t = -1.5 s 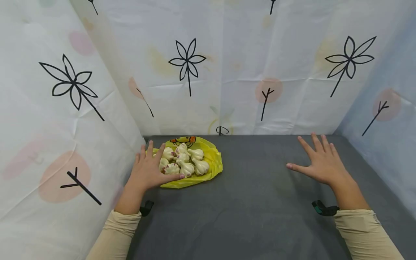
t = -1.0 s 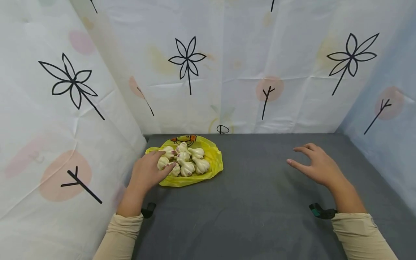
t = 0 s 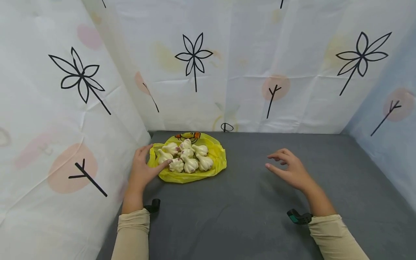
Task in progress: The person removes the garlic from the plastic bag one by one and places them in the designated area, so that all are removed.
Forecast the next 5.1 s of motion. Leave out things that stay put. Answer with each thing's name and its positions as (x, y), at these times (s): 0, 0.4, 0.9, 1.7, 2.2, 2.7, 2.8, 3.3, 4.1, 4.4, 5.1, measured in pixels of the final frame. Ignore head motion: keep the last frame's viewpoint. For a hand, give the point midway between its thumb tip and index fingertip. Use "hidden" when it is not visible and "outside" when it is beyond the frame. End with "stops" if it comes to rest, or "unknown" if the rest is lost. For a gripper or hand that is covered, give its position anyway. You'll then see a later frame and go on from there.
white garlic bulb: (205, 163) (205, 163) (205, 163) (205, 163) (205, 163) (205, 164) (205, 163) (206, 163) (235, 149) (260, 147) (299, 150)
left hand: (160, 154) (156, 153) (158, 160) (158, 163) stops
right hand: (267, 163) (258, 161) (251, 158) (224, 157) (207, 160) (201, 163) (201, 163) (202, 164) (234, 150) (260, 146) (300, 148)

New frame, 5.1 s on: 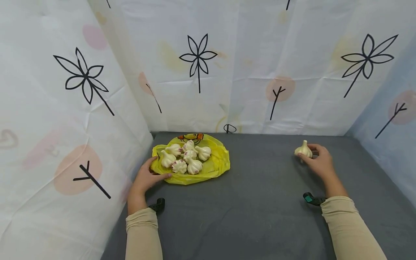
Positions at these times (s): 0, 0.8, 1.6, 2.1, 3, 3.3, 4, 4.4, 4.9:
right hand: (305, 150) (304, 153) (307, 150) (294, 142) (239, 139) (222, 142) (204, 152) (202, 153) (200, 153)

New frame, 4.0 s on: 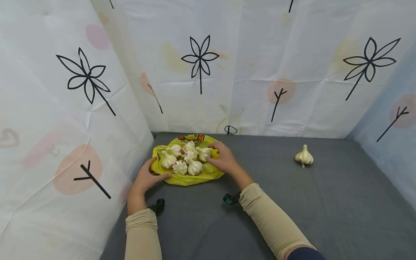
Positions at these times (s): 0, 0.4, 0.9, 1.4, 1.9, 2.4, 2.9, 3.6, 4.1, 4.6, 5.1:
white garlic bulb: (205, 154) (205, 154) (204, 154) (205, 154) (208, 151) (220, 144) (242, 143) (263, 148) (278, 149) (287, 150) (286, 153)
right hand: (205, 153) (203, 154) (201, 154) (200, 155) (206, 151) (218, 145) (241, 144) (264, 149) (279, 150) (289, 152) (288, 154)

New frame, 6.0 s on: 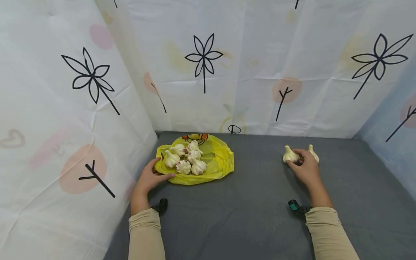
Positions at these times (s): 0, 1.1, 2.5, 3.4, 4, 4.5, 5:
right hand: (292, 156) (289, 153) (235, 149) (201, 163) (195, 165) (194, 166) (197, 164)

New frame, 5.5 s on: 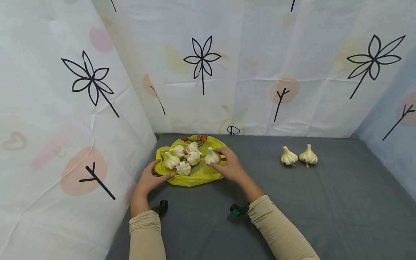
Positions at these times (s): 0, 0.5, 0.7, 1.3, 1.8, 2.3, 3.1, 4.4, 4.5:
white garlic bulb: (213, 157) (229, 153) (236, 153) (252, 155) (262, 155) (265, 155) (267, 156) stops
right hand: (210, 158) (227, 153) (234, 153) (251, 155) (261, 155) (264, 154) (266, 156) stops

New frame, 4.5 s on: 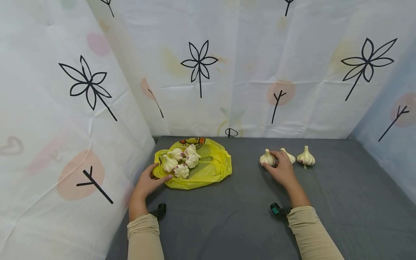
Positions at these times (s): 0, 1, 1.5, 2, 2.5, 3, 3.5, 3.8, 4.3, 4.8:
right hand: (267, 158) (267, 159) (267, 159) (267, 158) (260, 156) (244, 154) (225, 157) (214, 159) (198, 164) (185, 168)

